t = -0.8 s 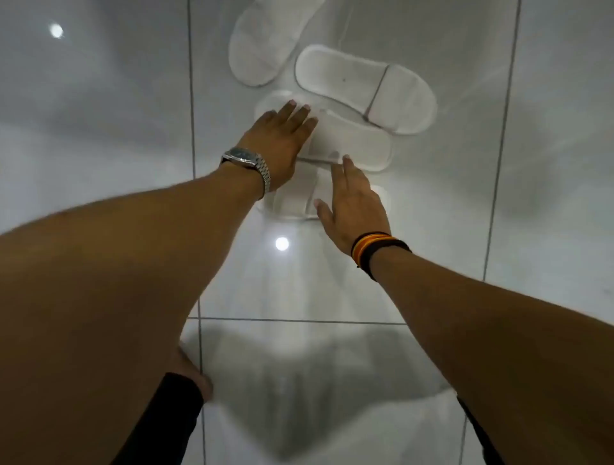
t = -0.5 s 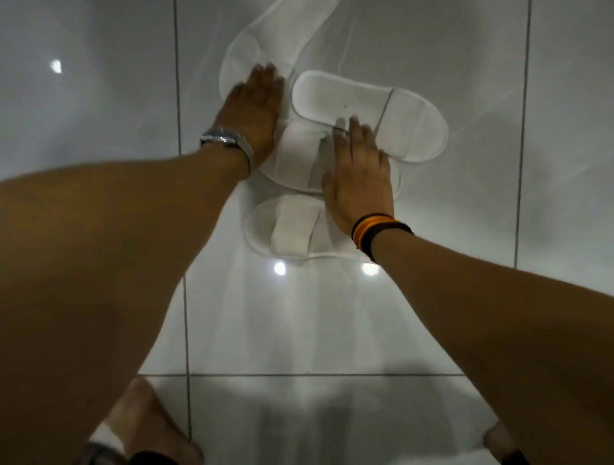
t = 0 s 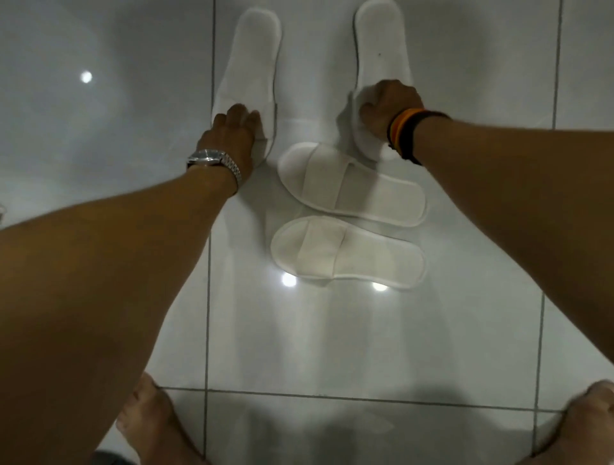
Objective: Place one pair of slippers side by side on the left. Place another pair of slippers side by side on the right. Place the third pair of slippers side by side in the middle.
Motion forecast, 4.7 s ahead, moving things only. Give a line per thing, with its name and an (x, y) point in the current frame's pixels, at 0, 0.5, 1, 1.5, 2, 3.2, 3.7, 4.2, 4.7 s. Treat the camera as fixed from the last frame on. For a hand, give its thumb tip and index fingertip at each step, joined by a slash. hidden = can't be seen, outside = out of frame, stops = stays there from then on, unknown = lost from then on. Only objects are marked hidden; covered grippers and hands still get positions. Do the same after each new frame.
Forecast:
white slipper: (248, 86) (197, 148) (230, 193) (227, 191) (227, 191) (227, 191) (227, 191) (227, 191) (153, 175)
white slipper with dark speck: (383, 77) (255, 133) (288, 184) (287, 183) (287, 183) (287, 183) (287, 183) (287, 183) (221, 170)
off-white slipper: (352, 185) (352, 185) (352, 185) (334, 267) (423, 186) (434, 167) (470, 159) (479, 160) (479, 160)
off-white slipper: (347, 252) (347, 252) (347, 252) (388, 312) (492, 248) (507, 181) (546, 161) stops
left hand: (241, 162)/(250, 110) (221, 229)/(209, 167) (232, 256)/(234, 200) (305, 320)/(348, 284) (431, 245)/(450, 202) (429, 228)/(446, 189) (457, 215)/(481, 170) (293, 218)/(304, 173) (163, 230)/(162, 193)
right hand: (367, 106)/(377, 100) (262, 191)/(260, 161) (286, 238)/(285, 203) (390, 346)/(388, 319) (486, 257)/(477, 231) (511, 212)/(505, 176) (526, 221)/(543, 187) (367, 238)/(364, 194) (202, 248)/(204, 209)

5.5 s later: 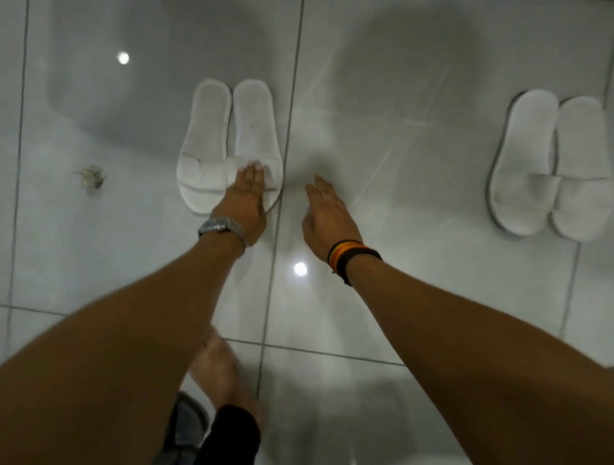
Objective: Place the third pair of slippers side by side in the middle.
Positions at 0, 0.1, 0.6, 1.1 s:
off-white slipper: (525, 162) (525, 162) (547, 159) outside
off-white slipper: (581, 168) (581, 168) outside outside
left hand: (262, 201)/(264, 164) (322, 208)/(328, 173) (560, 237)/(563, 202) outside
right hand: (323, 213)/(322, 181) (389, 211)/(395, 174) (592, 235)/(597, 202) outside

